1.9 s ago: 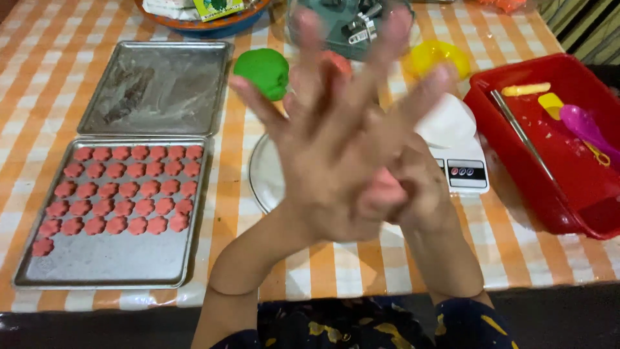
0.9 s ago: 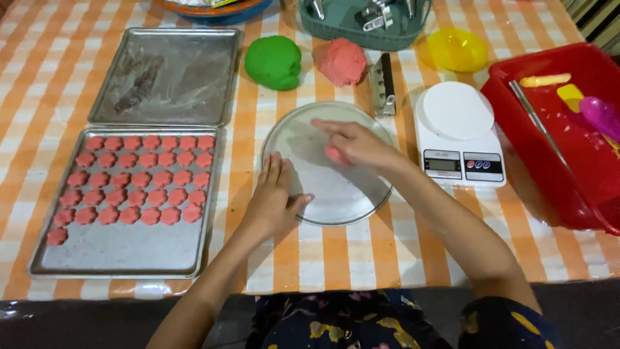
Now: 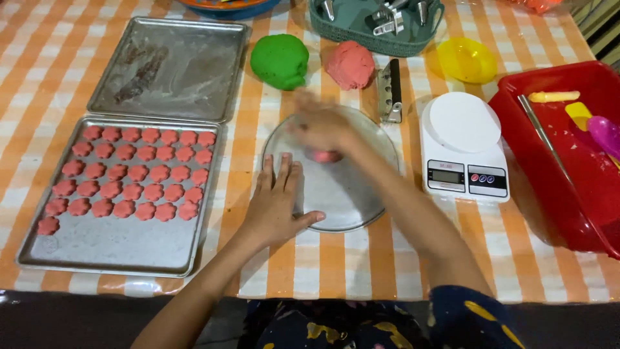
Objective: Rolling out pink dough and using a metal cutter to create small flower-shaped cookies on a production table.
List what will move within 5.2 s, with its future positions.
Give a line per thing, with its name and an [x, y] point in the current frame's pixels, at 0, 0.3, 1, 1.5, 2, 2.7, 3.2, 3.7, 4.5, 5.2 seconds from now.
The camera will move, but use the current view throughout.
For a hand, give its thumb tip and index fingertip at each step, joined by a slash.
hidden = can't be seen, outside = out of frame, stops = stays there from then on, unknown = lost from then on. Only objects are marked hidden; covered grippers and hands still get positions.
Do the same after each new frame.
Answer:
small smooth piece of pink dough: [325, 151] [333, 192] [325, 164] hidden hidden hidden [330, 162] [348, 159] hidden hidden
round metal plate: [331, 168] [331, 168] [333, 166] [330, 167] [322, 167] [332, 177] [331, 179] [330, 178] [330, 179] [331, 182]
left hand: [324, 216]/[295, 169] [325, 216]/[295, 168] [324, 217]/[300, 175] [321, 215]/[299, 170] [319, 213]/[288, 167] [325, 226]/[295, 178] [324, 227]/[295, 178] [324, 226]/[294, 177] [322, 227]/[294, 179] [323, 231]/[295, 184]
right hand: [283, 128]/[293, 110] [315, 187]/[316, 154] [275, 196]/[263, 165] [287, 206]/[270, 186] [286, 141]/[286, 119] [286, 179]/[284, 148] [294, 150]/[294, 134] [334, 144]/[334, 127] [276, 168]/[273, 140] [294, 192]/[284, 161]

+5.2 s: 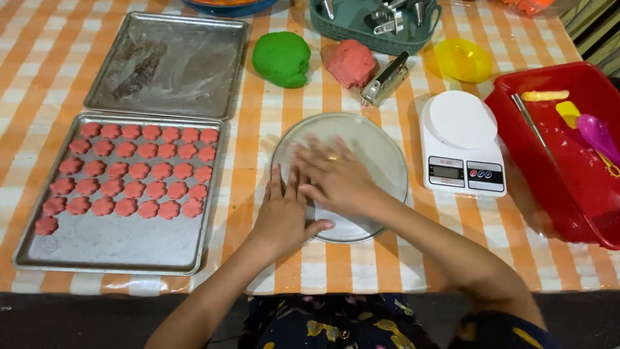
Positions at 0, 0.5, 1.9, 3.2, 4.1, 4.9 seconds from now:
steel rolling pin: [543, 143] [543, 143] [543, 143] [543, 143] [543, 143] [568, 126]
round metal plate: [338, 176] [330, 171] stops
right hand: [303, 186]/[292, 156] [292, 156]/[289, 134] [291, 140]/[286, 120] [329, 158]/[329, 146] [446, 82]/[431, 62] [567, 153]/[570, 170]

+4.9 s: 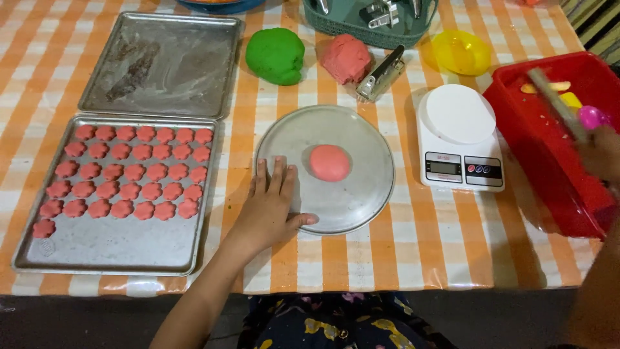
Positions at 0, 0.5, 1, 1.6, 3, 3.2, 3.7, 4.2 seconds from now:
steel rolling pin: [567, 118] [387, 164] [336, 152] [339, 171] [337, 143] [337, 152] [336, 173] [338, 189]
left hand: [315, 218]/[291, 167] [311, 186]/[298, 133] [302, 163]/[291, 154] [298, 194]/[298, 160] [311, 125]/[303, 112] [312, 141]/[302, 118] [316, 192]/[300, 155] [316, 228]/[303, 185]
right hand: [565, 145]/[569, 163] [387, 174]/[386, 153] [350, 162]/[357, 150] [363, 185]/[360, 157] [341, 112]/[345, 94] [344, 132]/[344, 111] [351, 177]/[350, 147] [361, 206]/[355, 176]

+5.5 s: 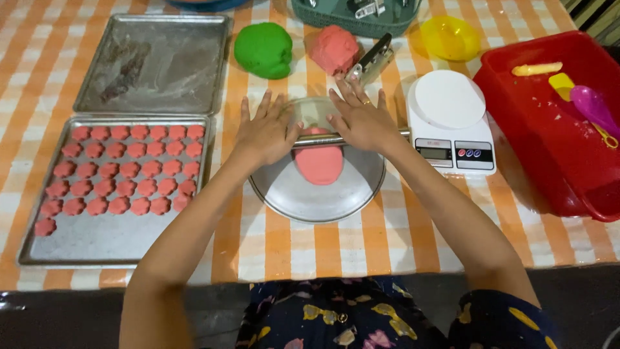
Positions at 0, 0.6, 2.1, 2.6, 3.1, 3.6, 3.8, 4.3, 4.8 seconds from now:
steel rolling pin: [325, 140] [324, 164] [324, 130] [325, 139] [327, 160] [330, 180] [328, 169] [325, 134] [323, 116]
round metal plate: [317, 159] [317, 159] [317, 159] [317, 159] [317, 159] [317, 159] [317, 159] [315, 147] [316, 137]
left hand: [301, 122]/[292, 109] [302, 175]/[292, 143] [289, 84]/[277, 72] [296, 113]/[288, 103] [304, 163]/[291, 137] [305, 211]/[292, 175] [308, 184]/[289, 152] [298, 126]/[291, 111] [287, 87]/[274, 110]
right hand: [330, 117]/[331, 96] [339, 170]/[337, 140] [349, 69]/[350, 41] [354, 83]/[354, 69] [349, 160]/[351, 139] [361, 193]/[359, 167] [351, 166]/[351, 147] [341, 109]/[343, 81] [347, 69]/[352, 67]

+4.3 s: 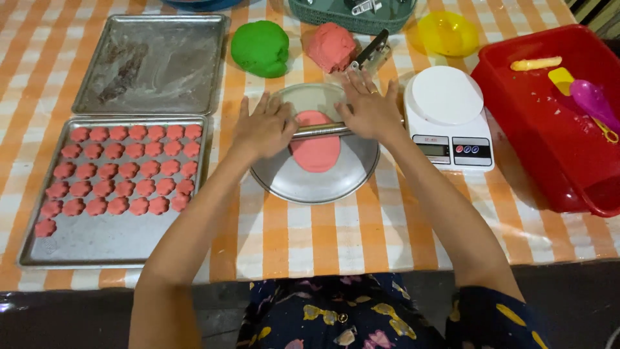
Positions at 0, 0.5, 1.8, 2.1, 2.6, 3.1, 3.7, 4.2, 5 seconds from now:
steel rolling pin: [323, 130] [321, 111] [322, 134] [324, 145] [323, 157] [318, 125] [317, 108] [316, 100] [322, 133]
left hand: [296, 122]/[289, 107] [284, 83]/[271, 106] [291, 130]/[284, 107] [291, 159]/[284, 128] [288, 174]/[291, 154] [290, 104]/[280, 88] [267, 44]/[257, 50] [267, 37]/[262, 49] [297, 119]/[286, 102]
right hand: [338, 105]/[340, 76] [345, 64]/[349, 62] [338, 126]/[338, 112] [346, 150]/[342, 125] [354, 163]/[345, 141] [336, 92]/[336, 70] [340, 47]/[342, 43] [352, 26]/[345, 26] [327, 133]/[322, 113]

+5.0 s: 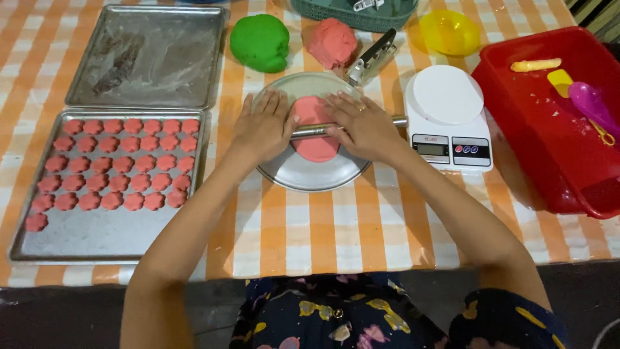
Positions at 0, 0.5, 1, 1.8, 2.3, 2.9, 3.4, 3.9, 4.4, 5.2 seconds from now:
steel rolling pin: [322, 130] [326, 159] [484, 110] hidden hidden hidden hidden hidden hidden hidden
metal cookie cutter with black handle: [371, 58] [371, 58] [371, 58] [371, 58] [368, 53] [313, 143] [313, 143] [316, 143] [312, 153] [320, 154]
round metal plate: [313, 132] [313, 132] [309, 132] [307, 153] stops
left hand: [297, 115]/[285, 97] [283, 191]/[288, 154] [288, 145]/[269, 115] [306, 196]/[275, 147] [307, 196]/[278, 147] [308, 195]/[277, 150] [308, 195]/[277, 150] [299, 147]/[297, 111] [285, 102]/[302, 94] [343, 129]/[350, 123]
right hand: [327, 130]/[322, 109] [363, 165]/[338, 152] [514, 140]/[517, 140] [553, 125]/[545, 141] [371, 36]/[391, 20] [315, 131]/[311, 99] [309, 135]/[309, 102] [333, 68]/[328, 59] [281, 92]/[282, 77] [330, 124]/[331, 117]

